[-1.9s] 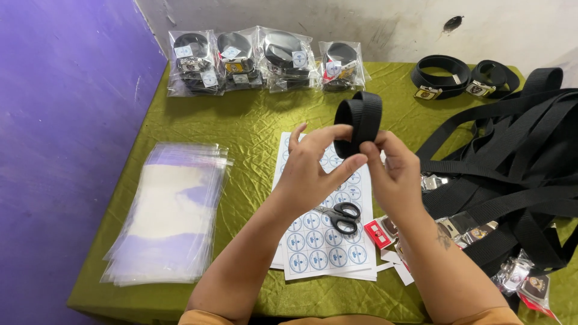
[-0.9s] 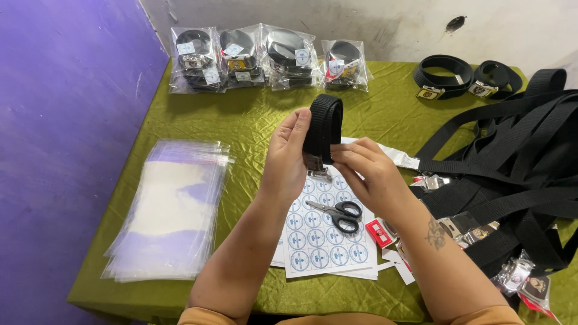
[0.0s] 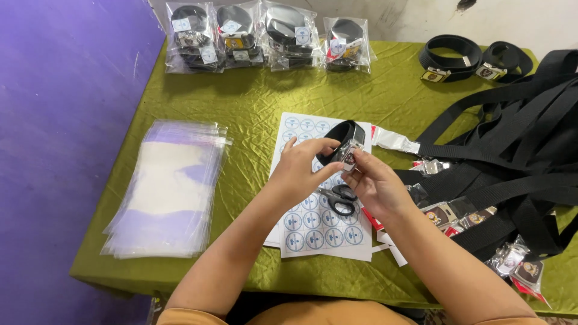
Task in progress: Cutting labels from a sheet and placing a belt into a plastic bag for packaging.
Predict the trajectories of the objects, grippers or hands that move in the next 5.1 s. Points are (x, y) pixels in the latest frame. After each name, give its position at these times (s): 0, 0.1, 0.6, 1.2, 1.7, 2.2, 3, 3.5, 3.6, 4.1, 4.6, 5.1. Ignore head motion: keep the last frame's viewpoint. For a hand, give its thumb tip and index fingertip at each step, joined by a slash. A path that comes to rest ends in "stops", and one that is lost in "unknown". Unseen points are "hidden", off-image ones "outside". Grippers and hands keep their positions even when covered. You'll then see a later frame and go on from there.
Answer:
coiled black belt with metal buckle: (343, 144) (342, 157) (325, 149) (338, 153) (338, 152) (337, 151) (339, 151) stops
clear plastic bag: hidden hidden hidden hidden hidden (177, 184) (184, 178) (225, 106) (262, 120) (275, 141) (289, 150) (293, 154)
left hand: (341, 164)/(339, 142) (343, 175)/(339, 151) (320, 169)/(326, 156) (316, 170)/(321, 161) (241, 154)/(227, 134) (220, 149)/(209, 148) (189, 145)/(183, 135) (264, 143)/(269, 139) (287, 157)/(290, 155) (319, 186)/(315, 157) (322, 173)/(319, 176) (335, 177)/(331, 177)
right hand: (358, 152)/(352, 155) (355, 163)/(349, 166) (355, 167)/(363, 147) (342, 176)/(341, 164) (350, 170)/(347, 159) (345, 179)/(344, 173) (346, 178)/(344, 174) (353, 172)/(351, 167) (350, 173)/(346, 161) (352, 177)/(345, 162) (338, 177)/(337, 168) (333, 181)/(335, 180)

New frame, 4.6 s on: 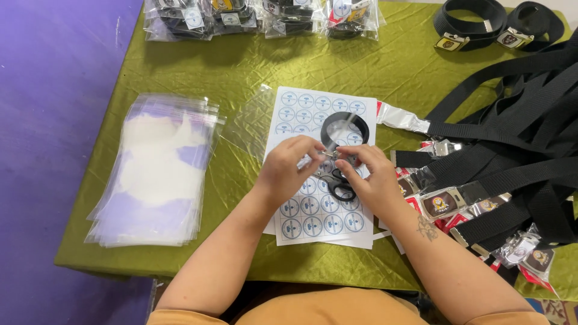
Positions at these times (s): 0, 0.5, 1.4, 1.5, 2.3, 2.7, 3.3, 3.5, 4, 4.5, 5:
coiled black belt with metal buckle: (344, 134) (344, 134) (344, 134) (344, 134) (344, 135) (342, 134) (329, 145) (320, 158) (326, 154) (335, 142) (340, 134)
clear plastic bag: (284, 131) (289, 136) (294, 129) (294, 130) (277, 117) (272, 115) (283, 115) (282, 116) (283, 112) (285, 95) (284, 107)
left hand: (322, 157)/(318, 160) (335, 161)/(331, 161) (315, 157)/(322, 153) (310, 151)/(323, 148) (294, 143)/(299, 127) (292, 150)/(296, 118) (305, 155)/(319, 132) (310, 157)/(316, 130) (304, 150)/(325, 129) (309, 154)/(338, 133) (323, 162)/(346, 141)
right hand: (339, 161)/(338, 151) (333, 165)/(335, 164) (338, 161)/(340, 162) (340, 161)/(341, 163) (330, 156)/(339, 135) (326, 155)/(332, 146) (343, 177)/(335, 163) (335, 192)/(327, 178) (338, 182)/(335, 172) (336, 173)/(336, 161) (336, 163)/(339, 135)

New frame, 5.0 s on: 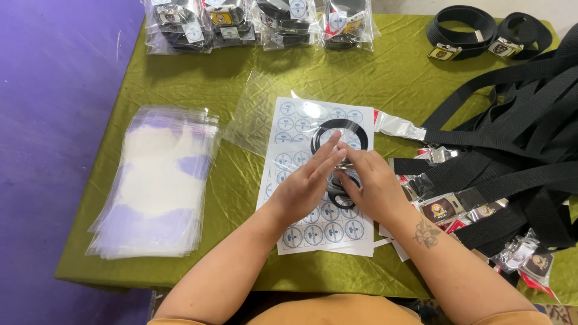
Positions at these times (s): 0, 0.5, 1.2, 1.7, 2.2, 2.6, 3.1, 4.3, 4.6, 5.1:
coiled black belt with metal buckle: (340, 143) (363, 126) (344, 140) (348, 146) (332, 144) (338, 145) (343, 145) (343, 142) (328, 145) (340, 148)
clear plastic bag: (284, 117) (308, 92) (298, 122) (306, 133) (297, 131) (308, 127) (314, 122) (307, 121) (298, 132) (316, 134)
left hand: (323, 170)/(346, 150) (293, 140)/(272, 134) (328, 157)/(324, 142) (339, 168)/(333, 152) (320, 158)/(316, 149) (343, 175)/(334, 163) (337, 173)/(313, 174) (313, 148)/(320, 137) (307, 147)/(310, 142) (325, 155)/(322, 152)
right hand: (336, 171)/(338, 144) (358, 159)/(364, 142) (342, 171)/(353, 140) (341, 172)/(351, 140) (339, 171)/(347, 147) (338, 169)/(338, 155) (338, 168)/(339, 158) (335, 169)/(336, 156) (334, 170)/(333, 153) (336, 169)/(336, 160)

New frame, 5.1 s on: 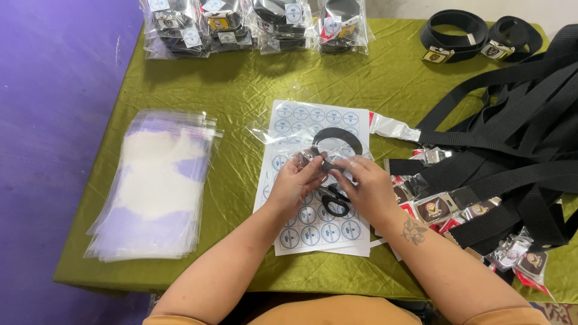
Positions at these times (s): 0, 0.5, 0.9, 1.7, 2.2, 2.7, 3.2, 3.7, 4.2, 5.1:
coiled black belt with metal buckle: (336, 149) (337, 148) (328, 148) (333, 140) (336, 137) (332, 138) (336, 137) (342, 142) (338, 139) (287, 123)
clear plastic bag: (312, 135) (334, 146) (325, 148) (345, 151) (348, 158) (349, 159) (349, 157) (349, 166) (345, 160) (311, 131)
left hand: (321, 156)/(319, 153) (337, 168)/(338, 173) (319, 154)/(317, 147) (322, 153)/(326, 143) (322, 165)/(316, 144) (328, 165)/(328, 153) (302, 152)/(320, 144) (321, 161)/(333, 148) (332, 164)/(335, 153) (308, 153)/(315, 152)
right hand: (332, 170)/(332, 161) (336, 171)/(333, 162) (332, 175)/(330, 165) (332, 174)/(332, 160) (333, 170)/(336, 152) (337, 170)/(333, 151) (333, 172)/(333, 151) (334, 174)/(339, 152) (333, 174)/(335, 156) (355, 170)/(346, 142)

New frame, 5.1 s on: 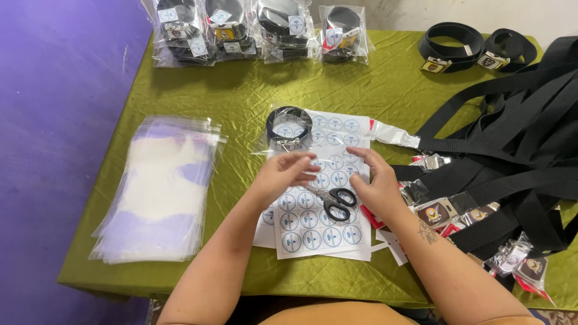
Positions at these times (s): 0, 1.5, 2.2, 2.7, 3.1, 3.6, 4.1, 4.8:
coiled black belt with metal buckle: (289, 128) (303, 113) stops
clear plastic bag: (312, 135) (324, 119) stops
black-handled scissors: (331, 200) (328, 198) (368, 141) (373, 140) (371, 140) (371, 141) (372, 141) (368, 146)
trimmed sheet of round blue labels: (319, 204) (319, 204) (319, 204) (319, 204) (319, 204) (319, 204) (300, 197) (297, 183)
left hand: (309, 158)/(316, 157) (300, 161)/(297, 149) (295, 178)/(282, 155) (295, 178)/(277, 149) (294, 178)/(279, 154) (294, 179)/(279, 153) (284, 182)/(261, 145) (273, 155)/(269, 136)
right hand: (354, 175)/(346, 148) (340, 208)/(339, 196) (370, 158)/(372, 143) (374, 154)/(376, 141) (373, 155)/(377, 141) (371, 155)/(376, 141) (372, 154)/(376, 141) (366, 162)/(373, 145)

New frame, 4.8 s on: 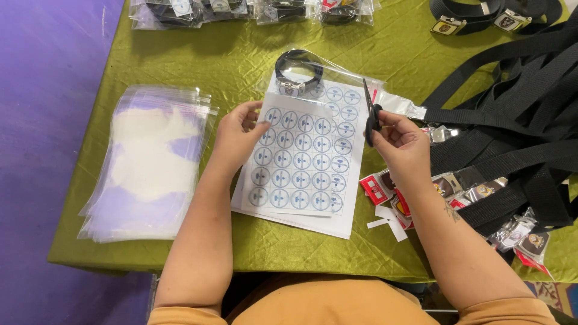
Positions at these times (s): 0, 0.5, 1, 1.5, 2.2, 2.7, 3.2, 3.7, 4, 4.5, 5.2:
black-handled scissors: (371, 115) (382, 131) (469, 116) (450, 109) (415, 111) (423, 111) (424, 111) (379, 130) (386, 126) (339, 191) (342, 178)
trimmed sheet of round blue labels: (293, 157) (308, 141) (397, 71) (377, 83) (357, 100) (359, 103) (341, 123) (298, 114) (308, 101) (258, 65) (273, 76)
stack of full label sheets: (305, 150) (305, 150) (306, 156) (316, 158) (309, 196) stops
left hand: (267, 127)/(263, 106) (260, 107)/(258, 100) (286, 138)/(270, 112) (332, 157)/(320, 138) (298, 258)/(305, 243) (293, 253)/(291, 245) (248, 106)/(307, 108) (275, 123)/(281, 108) (290, 128)/(295, 120) (251, 110)/(260, 99) (261, 116)/(272, 107)
right hand: (368, 133)/(375, 115) (356, 142)/(368, 129) (435, 110)/(454, 112) (416, 108)/(435, 108) (393, 113)/(407, 111) (396, 117)/(411, 116) (393, 126)/(405, 116) (357, 142)/(368, 127) (364, 133)/(377, 122) (327, 206)/(331, 200) (337, 187)/(329, 186)

